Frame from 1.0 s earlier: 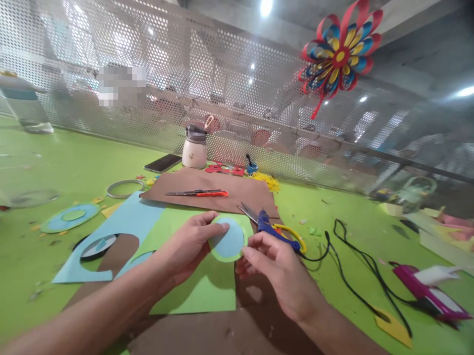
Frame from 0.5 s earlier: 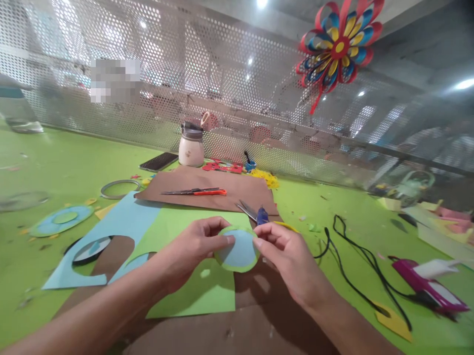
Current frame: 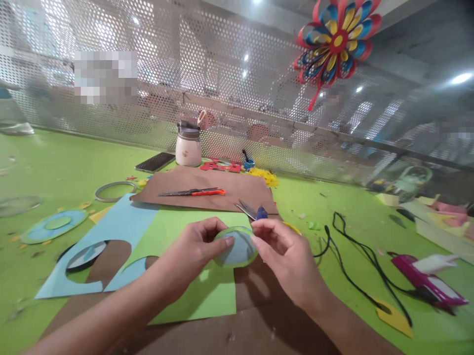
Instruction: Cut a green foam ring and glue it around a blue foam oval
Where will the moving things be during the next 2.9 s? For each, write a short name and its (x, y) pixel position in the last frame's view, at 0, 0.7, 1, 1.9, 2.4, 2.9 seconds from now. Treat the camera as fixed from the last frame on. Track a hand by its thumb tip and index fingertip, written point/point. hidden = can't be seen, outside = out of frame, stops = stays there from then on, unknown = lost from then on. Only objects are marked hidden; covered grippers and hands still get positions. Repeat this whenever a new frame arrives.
blue foam oval with green ring: (236, 248) (240, 234) (232, 221) (228, 218) (231, 225) (230, 224)
blue hot glue gun: (262, 214) (262, 214) (262, 214) (279, 215) (338, 214) (319, 234)
left hand: (240, 236)/(232, 243) (238, 235)/(234, 235) (224, 230)/(231, 227) (223, 219)/(224, 216) (226, 224)/(230, 224) (227, 224)/(230, 224)
right hand: (255, 240)/(252, 231) (256, 261)/(249, 250) (284, 213)/(279, 212) (277, 220)/(275, 216) (338, 233)/(307, 230) (320, 257)/(310, 227)

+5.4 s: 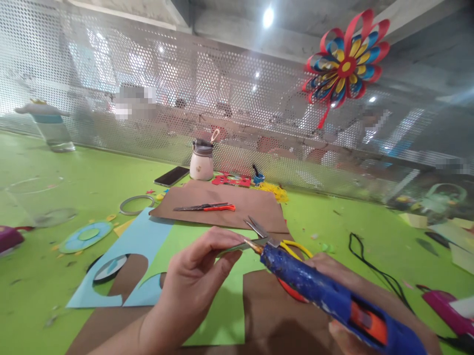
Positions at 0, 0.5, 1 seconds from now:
blue hot glue gun: (332, 298) (327, 301) (322, 304)

